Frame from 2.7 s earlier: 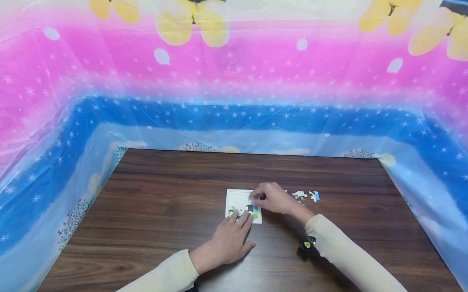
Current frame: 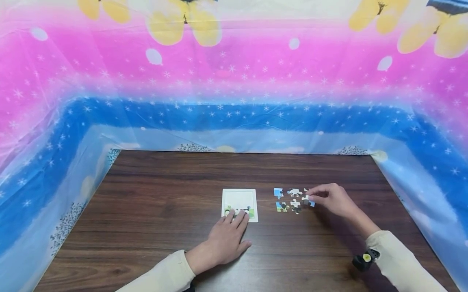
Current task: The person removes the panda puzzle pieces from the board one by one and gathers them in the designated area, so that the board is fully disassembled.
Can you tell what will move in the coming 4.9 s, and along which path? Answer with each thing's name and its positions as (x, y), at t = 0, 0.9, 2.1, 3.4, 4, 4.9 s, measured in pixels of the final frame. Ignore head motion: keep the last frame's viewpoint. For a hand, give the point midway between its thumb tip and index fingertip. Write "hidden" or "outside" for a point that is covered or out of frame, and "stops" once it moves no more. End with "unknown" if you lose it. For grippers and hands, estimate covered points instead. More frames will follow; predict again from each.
green corner puzzle piece: (229, 210) (229, 210) (229, 210) (228, 213) (228, 213) (240, 204)
right hand: (299, 194) (302, 200) (265, 191) (223, 204) (223, 207) (237, 194)

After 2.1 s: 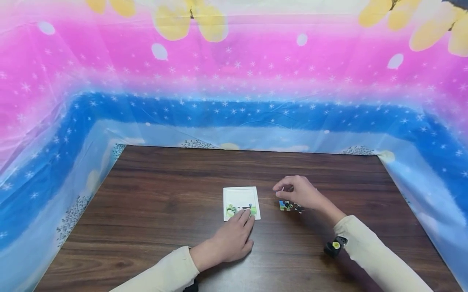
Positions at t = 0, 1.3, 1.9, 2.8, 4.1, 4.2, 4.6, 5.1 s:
green corner puzzle piece: (231, 210) (230, 211) (231, 210) (243, 202) (287, 218) stops
right hand: (269, 190) (226, 201) (226, 204) (240, 191) (279, 209) stops

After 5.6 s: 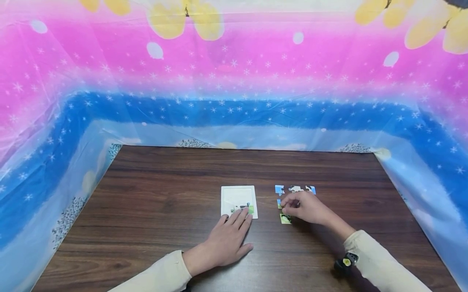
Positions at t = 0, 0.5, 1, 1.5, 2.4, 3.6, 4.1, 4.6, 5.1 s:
left hand: (247, 225) (237, 227) (236, 226) (236, 226) (237, 227) (244, 226) stops
right hand: (275, 206) (270, 205) (259, 202) (235, 200) (231, 206) (230, 205) (230, 205) (230, 205) (237, 198)

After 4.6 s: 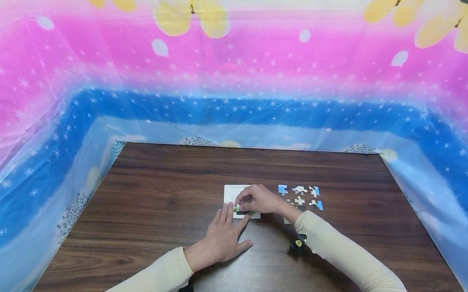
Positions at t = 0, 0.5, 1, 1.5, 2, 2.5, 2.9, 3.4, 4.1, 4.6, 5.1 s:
black and green edge puzzle piece: (242, 208) (246, 203) (284, 202) (302, 214) (303, 218) stops
right hand: (233, 204) (240, 197) (275, 197) (293, 206) (293, 212) (293, 211) (291, 209) (284, 205) (255, 201) (246, 202) (245, 204)

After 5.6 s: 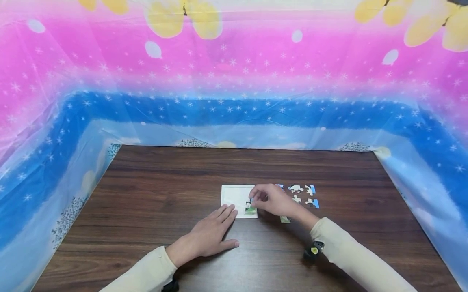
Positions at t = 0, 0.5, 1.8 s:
green and white panda corner puzzle piece: (250, 208) (275, 205) (319, 218)
right hand: (246, 199) (269, 197) (309, 208)

